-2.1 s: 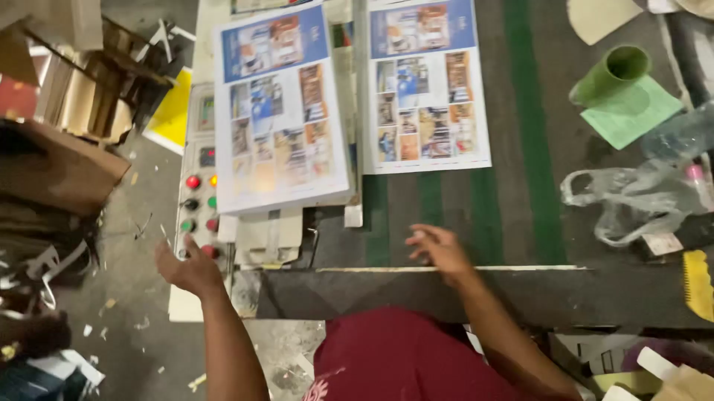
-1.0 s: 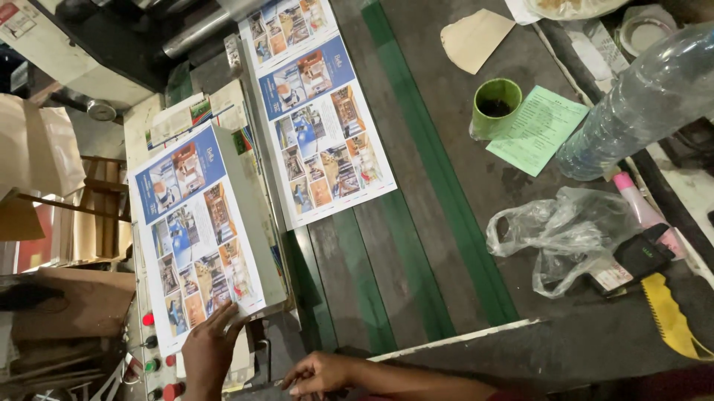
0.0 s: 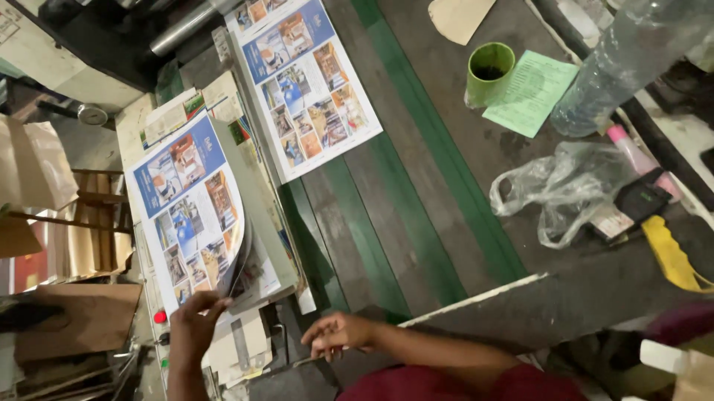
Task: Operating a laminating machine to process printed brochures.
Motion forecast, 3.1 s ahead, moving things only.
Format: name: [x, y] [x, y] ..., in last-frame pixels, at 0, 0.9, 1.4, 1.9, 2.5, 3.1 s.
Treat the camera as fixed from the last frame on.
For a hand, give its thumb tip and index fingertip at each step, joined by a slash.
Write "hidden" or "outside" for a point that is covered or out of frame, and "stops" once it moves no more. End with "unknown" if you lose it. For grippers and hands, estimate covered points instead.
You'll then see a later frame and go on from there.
printed brochure sheet: [190, 212] [191, 282] [335, 243] [367, 222] [348, 192] [348, 201]
left hand: [225, 298]/[218, 295] [272, 375]/[262, 361] [218, 343]/[198, 326] [211, 329]/[203, 317] [203, 331]/[201, 323] [206, 325]/[207, 320]
right hand: [317, 344]/[304, 344] [305, 320]/[301, 305] [433, 317]/[436, 293] [453, 309]/[456, 289] [422, 259]/[422, 242] [406, 242]/[406, 236]

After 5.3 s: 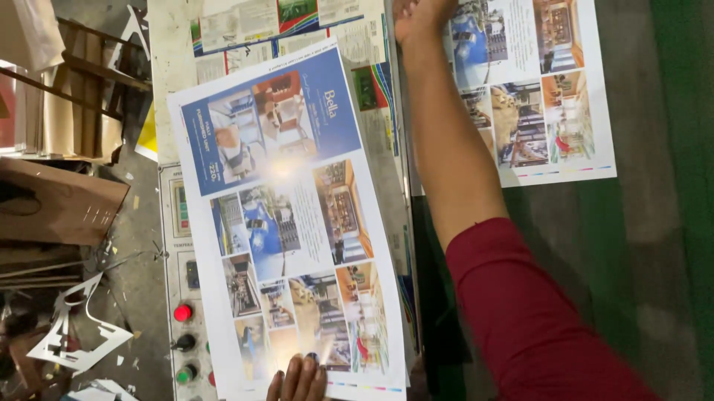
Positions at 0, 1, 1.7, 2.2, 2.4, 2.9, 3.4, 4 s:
printed brochure sheet: [296, 234] [312, 360] outside outside outside [511, 282] [494, 148] [605, 38]
left hand: [319, 371]/[317, 365] [320, 291]/[323, 277] [332, 305]/[333, 296] [334, 317]/[334, 306] [382, 373]/[385, 356] [327, 298]/[293, 269] [309, 306]/[300, 286] [308, 326]/[305, 319]

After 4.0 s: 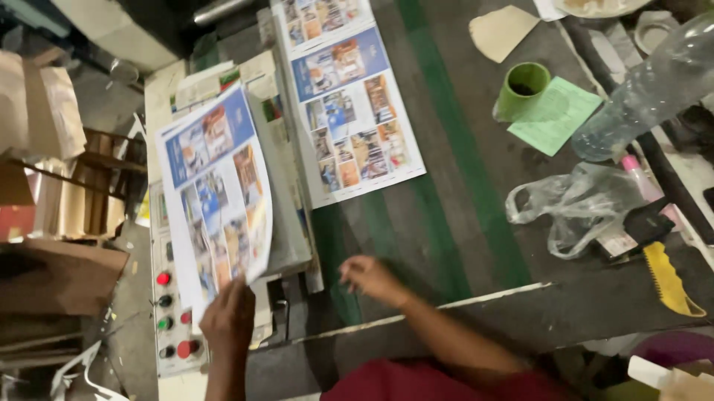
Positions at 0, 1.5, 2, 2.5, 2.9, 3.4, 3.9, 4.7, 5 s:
printed brochure sheet: [218, 195] [290, 211] [277, 212] [303, 224] [278, 229] [267, 215] [262, 175] [163, 172] [163, 172]
printed brochure sheet: hidden [192, 192] [192, 192] [192, 192] [192, 192] [192, 192] [192, 192] [168, 195] [164, 193]
small black control knob: [166, 352] [166, 352] [166, 352] [164, 327] [159, 336] [149, 338] stops
left hand: [246, 287]/[242, 279] [307, 324]/[303, 317] [238, 311]/[229, 301] [167, 319]/[162, 323] [170, 322]/[162, 327] [156, 328]/[135, 336] [261, 272]/[236, 247] [244, 257]/[236, 247] [218, 245]/[219, 246]
right hand: [346, 268]/[343, 269] [323, 322]/[310, 308] [352, 266]/[347, 262] [450, 264]/[451, 255] [442, 257]/[443, 248] [431, 240]/[432, 234] [414, 195]/[414, 189] [394, 241]/[393, 233] [362, 255]/[361, 246]

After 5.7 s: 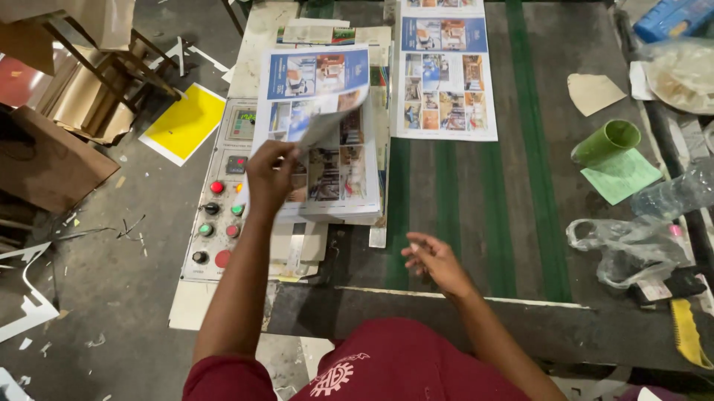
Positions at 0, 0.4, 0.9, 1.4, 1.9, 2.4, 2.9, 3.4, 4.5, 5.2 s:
printed brochure sheet: [316, 106] [377, 146] [457, 180] [455, 159] [454, 130] [454, 130] hidden hidden hidden hidden
printed brochure sheet: [332, 173] [332, 173] [332, 173] [327, 132] [346, 138] [374, 161] [449, 174] [472, 192] [475, 169] [482, 88]
small black control knob: [200, 257] [200, 257] [200, 257] [200, 257] [200, 257] [200, 257] [205, 249] [205, 251] [214, 247] [214, 247]
left hand: [304, 160]/[303, 153] [398, 243]/[402, 227] [343, 219]/[329, 186] [326, 202]/[330, 191] [358, 219]/[358, 207] [329, 233]/[329, 220] [203, 246]/[198, 251] [208, 250]/[198, 253] [297, 209]/[284, 191] [349, 215]/[344, 202]
right hand: [414, 247]/[408, 238] [424, 232]/[419, 224] [511, 266]/[511, 258] [492, 238]/[491, 234] [459, 253]/[459, 243] [439, 241]/[434, 236] [525, 275]/[524, 268] [538, 298]/[537, 291] [505, 276]/[502, 272] [493, 234]/[487, 228]

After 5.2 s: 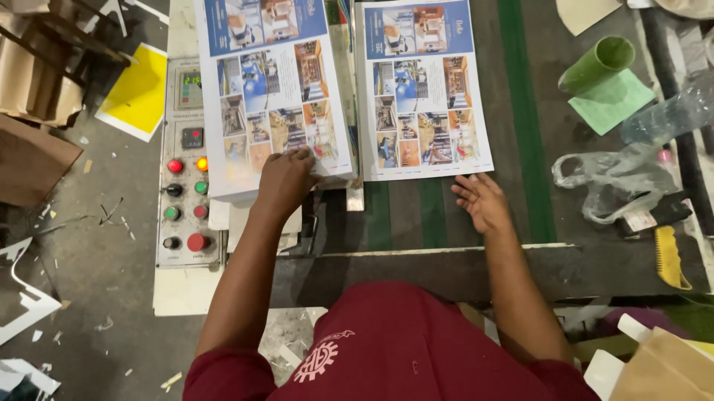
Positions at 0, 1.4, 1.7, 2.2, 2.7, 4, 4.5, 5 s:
printed brochure sheet: [277, 89] [422, 119] [448, 154] [430, 126] [422, 94] [422, 94] hidden hidden
printed brochure sheet: hidden [274, 86] [274, 86] [275, 94] [265, 90] [443, 141] [441, 158] [426, 126]
printed brochure sheet: hidden hidden hidden [330, 155] [330, 155] [330, 155] [272, 91] [280, 81]
left hand: [318, 178]/[310, 164] [318, 172]/[311, 149] [310, 176]/[306, 155] [296, 157]/[298, 151] [288, 155]/[289, 148] [308, 175]/[302, 148] [296, 152]/[295, 147] [293, 150]/[294, 147]
right hand: [475, 175]/[469, 169] [490, 209]/[485, 202] [512, 235]/[509, 227] [476, 214]/[472, 210] [472, 200]/[469, 192] [501, 230]/[499, 221] [492, 240]/[492, 231] [473, 212]/[469, 208]

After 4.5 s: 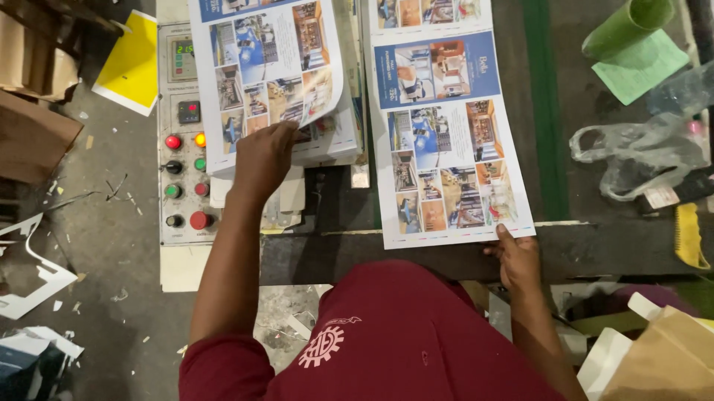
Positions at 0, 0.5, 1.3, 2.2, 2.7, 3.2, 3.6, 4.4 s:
printed brochure sheet: [450, 139] [435, 105] outside outside outside outside outside hidden
printed brochure sheet: [268, 69] [277, 58] [287, 34] [473, 87] [449, 125] [460, 132] [442, 117] [421, 34]
printed brochure sheet: [335, 134] [335, 134] [335, 134] [335, 134] [289, 56] [273, 61] [268, 73] [341, 94]
left hand: [296, 135]/[295, 129] [293, 132]/[294, 129] [207, 86]/[205, 99] [450, 183]/[454, 169] [340, 153]/[341, 143] [322, 163]/[302, 133] [304, 159]/[307, 149] [395, 200]/[392, 179]
right hand: [501, 226]/[501, 217] [482, 197]/[478, 192] [437, 194]/[426, 183] [421, 186]/[408, 185] [478, 190]/[470, 184] [508, 218]/[506, 210] [481, 191]/[479, 184] [429, 186]/[423, 177]

